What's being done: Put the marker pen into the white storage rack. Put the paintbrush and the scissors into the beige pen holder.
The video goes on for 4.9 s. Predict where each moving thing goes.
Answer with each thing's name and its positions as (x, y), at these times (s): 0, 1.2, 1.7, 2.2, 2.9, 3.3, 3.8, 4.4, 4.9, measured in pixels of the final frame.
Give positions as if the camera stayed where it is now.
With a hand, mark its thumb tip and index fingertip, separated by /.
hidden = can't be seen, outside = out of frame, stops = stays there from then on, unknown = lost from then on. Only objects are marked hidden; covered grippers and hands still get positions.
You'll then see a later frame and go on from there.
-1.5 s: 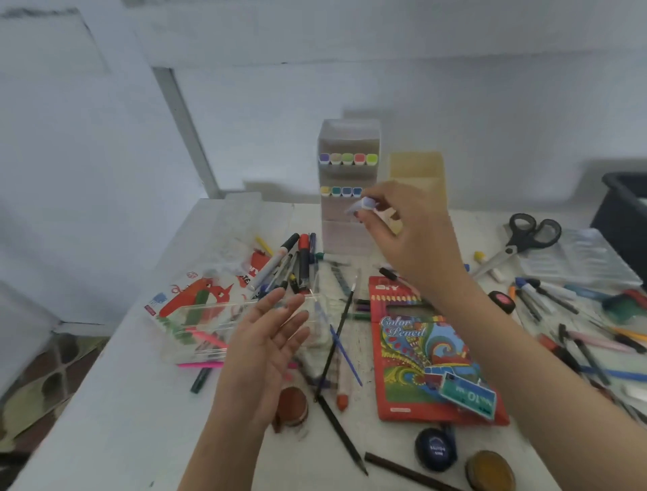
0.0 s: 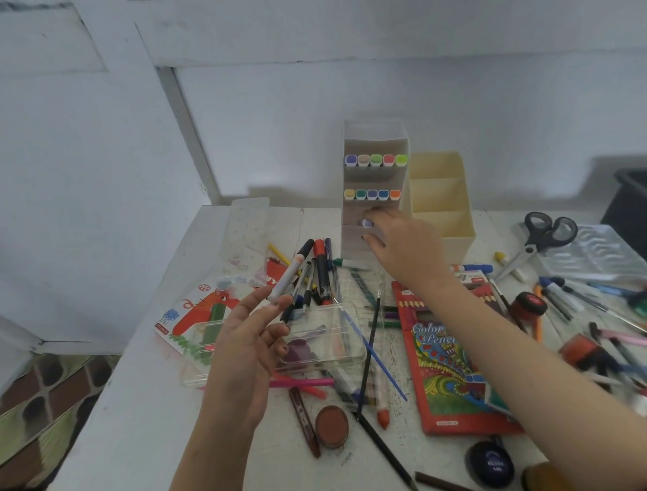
black-capped pen: hidden (368, 244) (462, 200) (459, 205) (483, 225) hidden hidden hidden hidden
black-capped pen: hidden (397, 227) (492, 214) (495, 208) (480, 231) hidden hidden hidden hidden
black-capped pen: (449, 294) (449, 294) (449, 294) (449, 294) (441, 292) (492, 207) (471, 217) (473, 226) hidden
left hand: (279, 304)/(276, 284) (372, 253)/(369, 247) (453, 209)/(459, 204) (448, 218)/(447, 212) (390, 232)/(418, 217) (274, 266)/(303, 244) (240, 283)/(267, 261) (206, 293)/(230, 267) (171, 304)/(190, 270)
right hand: (366, 227)/(367, 220) (389, 229)/(386, 235) (488, 215)/(487, 210) (493, 206)/(500, 200) (455, 304)/(470, 298) (505, 181)/(503, 181) (468, 209)/(466, 210) (493, 220)/(502, 197) (466, 238)/(468, 213)

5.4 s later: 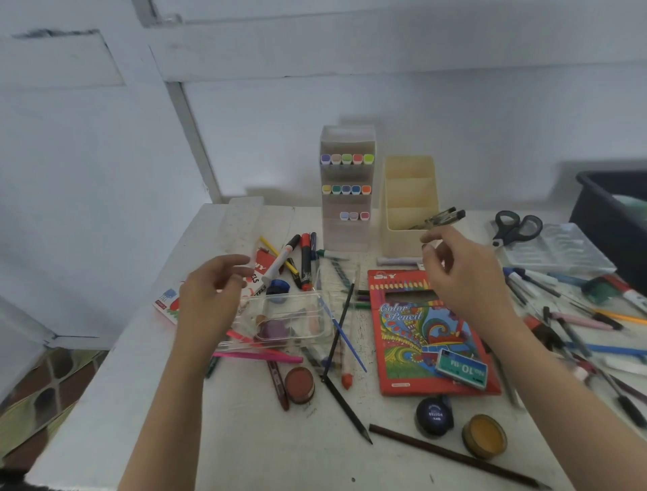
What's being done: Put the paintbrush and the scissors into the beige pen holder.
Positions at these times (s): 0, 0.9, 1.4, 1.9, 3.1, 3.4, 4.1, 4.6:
black-capped pen: (613, 390) (609, 362) (611, 325) outside (440, 211) (451, 217) hidden hidden
black-capped pen: hidden (517, 290) (517, 290) (530, 289) (402, 196) (422, 214) hidden hidden
black-capped pen: hidden (608, 311) (608, 311) hidden hidden hidden (535, 288) (510, 172)
left hand: (234, 277)/(251, 258) (514, 340)/(533, 329) (543, 304)/(550, 299) (531, 290)/(532, 291) (411, 200)/(416, 177) (430, 216)/(440, 202) (440, 220)/(441, 190) (408, 223)/(423, 197)
right hand: (428, 247)/(423, 243) (589, 364)/(571, 339) (603, 341)/(607, 340) outside (449, 212)/(436, 190) (493, 209)/(489, 180) (528, 290)/(537, 285) (509, 174)/(510, 167)

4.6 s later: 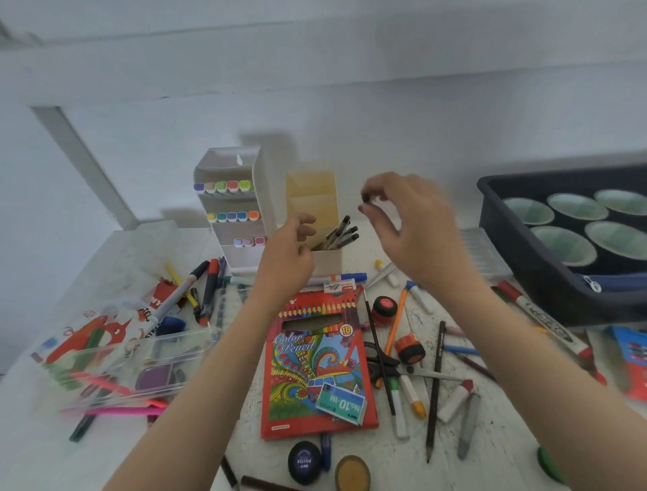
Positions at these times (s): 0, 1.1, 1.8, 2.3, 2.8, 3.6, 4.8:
black-capped pen: (366, 198) (342, 229) hidden hidden hidden hidden hidden
small black scissors: (402, 370) (402, 370) (390, 364) (404, 281) (349, 176) (325, 175) (318, 190)
large black scissors: (421, 254) (421, 254) (421, 254) (421, 254) (421, 254) (421, 254) (413, 243)
left hand: (299, 246)/(313, 219) (332, 252)/(343, 221) (409, 292)/(430, 293) (430, 296)/(441, 283) (351, 164)/(359, 159) (303, 193)/(302, 183) (394, 190)/(404, 178)
right hand: (365, 200)/(367, 193) (398, 239)/(388, 226) (418, 366)/(418, 364) (432, 259)/(426, 253) (384, 182)/(370, 186) (334, 150)/(323, 145) (410, 246)/(394, 237)

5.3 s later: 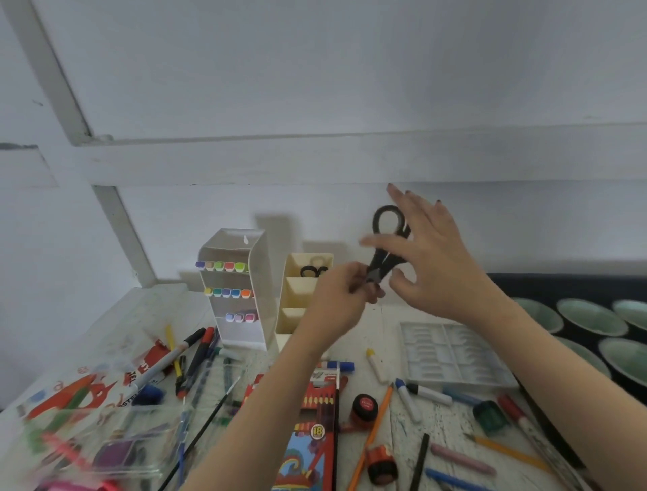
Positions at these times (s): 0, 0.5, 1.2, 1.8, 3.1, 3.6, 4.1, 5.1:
large black scissors: (382, 258) (320, 217) (322, 260) stops
white marker with blue cap: (332, 365) (332, 365) (332, 365) (332, 365) (327, 287) (325, 304) stops
black paintbrush: (337, 425) (337, 425) (337, 425) (337, 425) (337, 425) (337, 425) (343, 436) (284, 288)
left hand: (371, 279)/(382, 276) (314, 233)/(322, 219) (294, 273)/(302, 234) (287, 334)/(301, 333) (260, 344)/(281, 343) (314, 368)/(325, 365) (342, 392)/(350, 388) (286, 291)/(292, 284)
right hand: (391, 269)/(362, 238) (318, 194)/(323, 190) (326, 250)/(325, 245) (349, 345)/(344, 342) (328, 272)/(326, 263) (357, 292)/(358, 293) (341, 374)/(353, 375) (289, 283)/(286, 282)

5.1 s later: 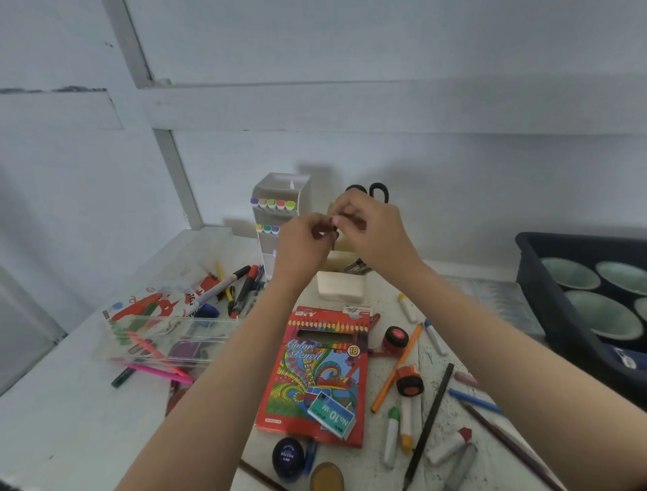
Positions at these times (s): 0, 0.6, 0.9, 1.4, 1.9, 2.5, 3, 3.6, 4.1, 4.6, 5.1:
black paintbrush: (332, 225) (340, 231) (347, 251) (348, 256) stops
blue and red watercolour pencil box: hidden hidden hidden outside outside outside (568, 417) (503, 405) (608, 436) outside (646, 446)
left hand: (333, 228)/(338, 223) (336, 238)/(340, 235) (341, 260)/(346, 254) (379, 288)/(385, 261) (556, 403)/(576, 386) outside (542, 453)/(546, 383) (479, 436)/(498, 370) (594, 465)/(586, 375) (460, 361)/(482, 343) (419, 354)/(441, 337)
right hand: (339, 217)/(337, 216) (351, 218)/(344, 212) (371, 241)/(361, 230) (487, 293)/(476, 280) (590, 444)/(571, 404) outside outside outside outside outside outside

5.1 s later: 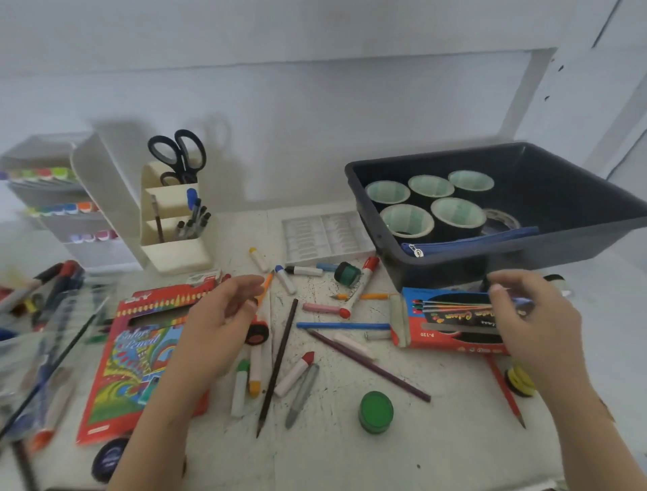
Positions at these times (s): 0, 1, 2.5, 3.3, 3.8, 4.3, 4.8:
blue paintbrush: (42, 390) (42, 390) (14, 338) (125, 219) (136, 227) stops
black paintbrush: (53, 366) (53, 366) (53, 366) (53, 366) (53, 366) (50, 381) (67, 380)
left hand: (250, 301)/(266, 278) outside (13, 337)/(9, 337) outside outside outside outside
right hand: (493, 285)/(488, 275) (214, 301)/(201, 303) outside (119, 194)/(127, 197) (130, 219)/(145, 217) (98, 307)/(93, 311) (100, 311)/(95, 318)

